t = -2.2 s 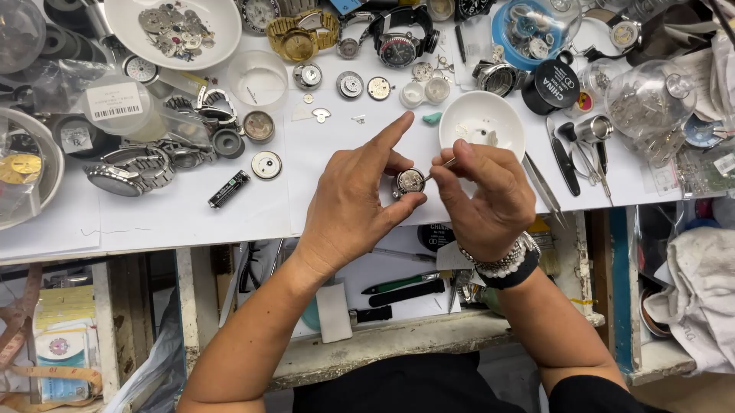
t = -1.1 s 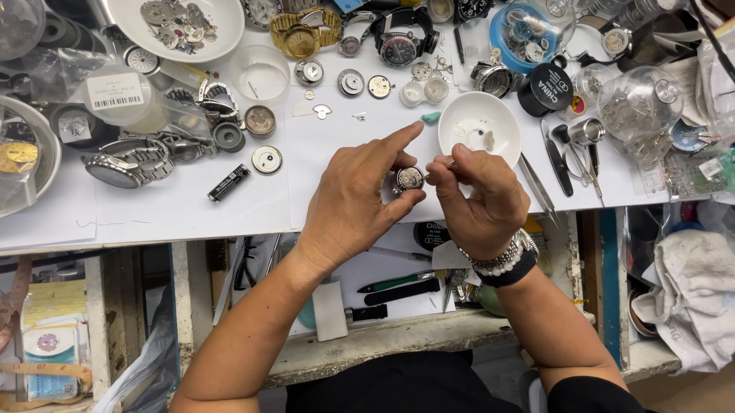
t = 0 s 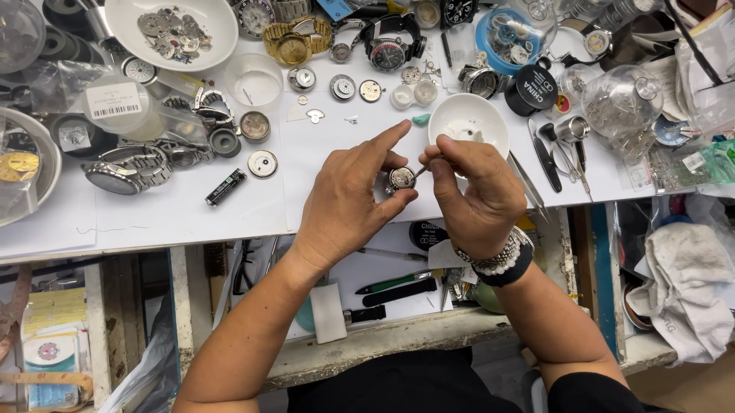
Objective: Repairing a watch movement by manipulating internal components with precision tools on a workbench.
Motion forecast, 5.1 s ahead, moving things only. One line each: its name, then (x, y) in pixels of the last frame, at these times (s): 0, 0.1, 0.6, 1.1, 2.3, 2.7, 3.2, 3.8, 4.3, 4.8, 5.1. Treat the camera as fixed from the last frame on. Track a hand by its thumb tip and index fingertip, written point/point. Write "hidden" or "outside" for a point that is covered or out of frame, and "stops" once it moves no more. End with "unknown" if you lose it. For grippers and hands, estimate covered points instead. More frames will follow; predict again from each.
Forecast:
small red-capped precision screwdriver: (430, 165) (432, 164) (432, 167) (434, 169) (436, 165) (436, 165) (435, 165) (435, 165) (449, 160) (551, 148) (544, 163)
steel tweezers: (527, 184) (527, 184) (527, 184) (527, 184) (527, 184) (527, 184) (527, 184) (527, 184) (527, 184) (527, 184) (545, 182)
right hand: (435, 158)/(444, 140) (432, 161)/(444, 140) (431, 164)/(446, 147) (434, 160)/(453, 148) (429, 165)/(451, 140) (433, 162)/(453, 141) (432, 166)/(447, 143) (434, 163)/(452, 142) (457, 154)/(478, 127) (531, 143)/(538, 128) (521, 186)/(534, 157)

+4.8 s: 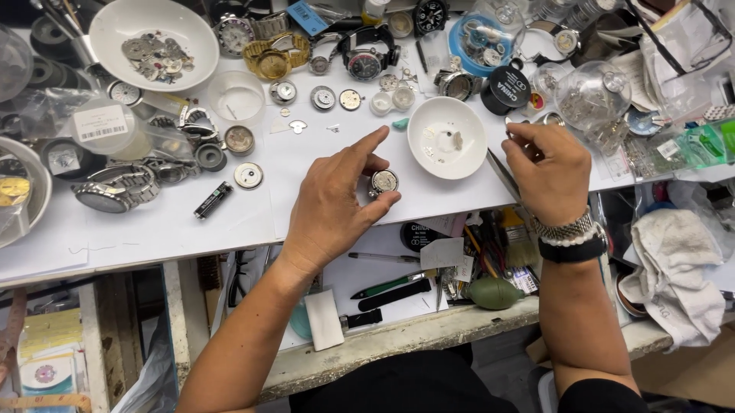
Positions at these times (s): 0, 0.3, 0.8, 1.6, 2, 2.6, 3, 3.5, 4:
small red-capped precision screwdriver: (523, 143) (517, 158) stops
steel tweezers: (504, 177) (518, 174) (639, 148) (495, 181) (520, 169) (488, 215) (473, 218) (470, 217) (462, 223)
right hand: (508, 140)/(512, 126) (502, 182)/(512, 154) (581, 174)/(594, 156) (448, 206)/(450, 191) (471, 191)/(475, 179) (443, 227)/(452, 213) (428, 230)/(433, 217) (427, 227)/(430, 216) (428, 229)/(427, 221)

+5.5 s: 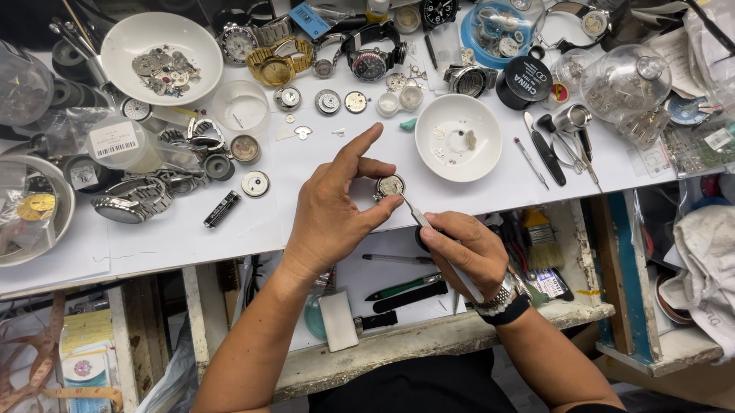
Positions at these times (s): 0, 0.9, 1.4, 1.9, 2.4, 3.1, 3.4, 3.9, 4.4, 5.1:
small red-capped precision screwdriver: (531, 163) (531, 163) (531, 163) (531, 163) (531, 163) (531, 163) (531, 163) (531, 163) (531, 163) (542, 150)
steel tweezers: (444, 249) (449, 243) (515, 217) (537, 161) (532, 153) (610, 194) (596, 137) (537, 167) (526, 173) (526, 173)
tiny metal watch plate: (396, 189) (405, 178) (461, 134) (460, 129) hidden hidden hidden hidden hidden hidden
right hand: (431, 233)/(427, 232) (437, 229)/(433, 227) (488, 193)/(498, 182) (506, 149)/(516, 140) (503, 139)/(510, 132) (588, 185)/(560, 175) (575, 152)/(602, 127) (520, 161)/(527, 158) (538, 155)/(535, 150) (534, 157)/(533, 152)

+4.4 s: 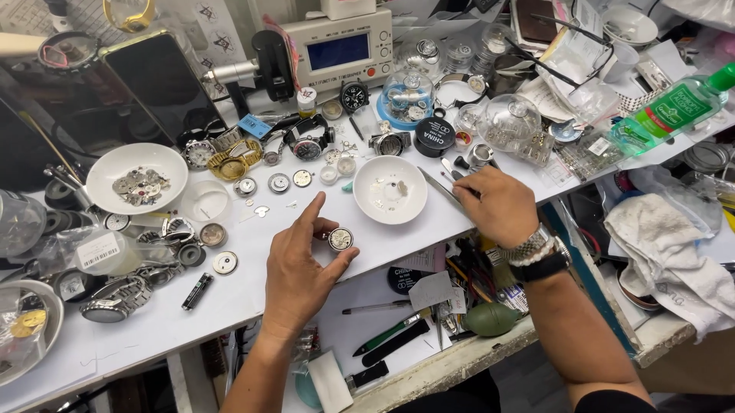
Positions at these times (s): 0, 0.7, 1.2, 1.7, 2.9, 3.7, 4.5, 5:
small red-capped precision screwdriver: (449, 180) (452, 185) (439, 177) (338, 228) (331, 229) (330, 231) (326, 232) (321, 233)
right hand: (459, 189)/(458, 186) (457, 191)/(457, 188) (447, 179)/(467, 139) (357, 232)/(364, 201) (349, 232)/(350, 210) (354, 233)/(354, 211) (349, 233)/(352, 216) (349, 227)/(350, 212)

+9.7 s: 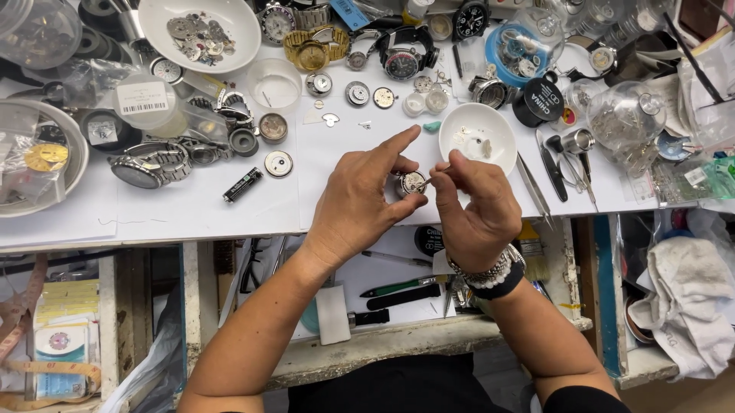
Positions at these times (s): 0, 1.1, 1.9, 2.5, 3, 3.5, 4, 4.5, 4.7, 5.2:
small red-capped precision screwdriver: (439, 174) (441, 175) (456, 173) (561, 160) (547, 171) stops
steel tweezers: (534, 187) (534, 187) (534, 187) (534, 187) (566, 167) (503, 246) (496, 238) stops
right hand: (439, 175)/(458, 158) (438, 175)/(456, 152) (462, 169)/(485, 146) (538, 155)/(541, 141) (567, 178)/(578, 158) (471, 236)/(481, 220) (465, 231)/(468, 211) stops

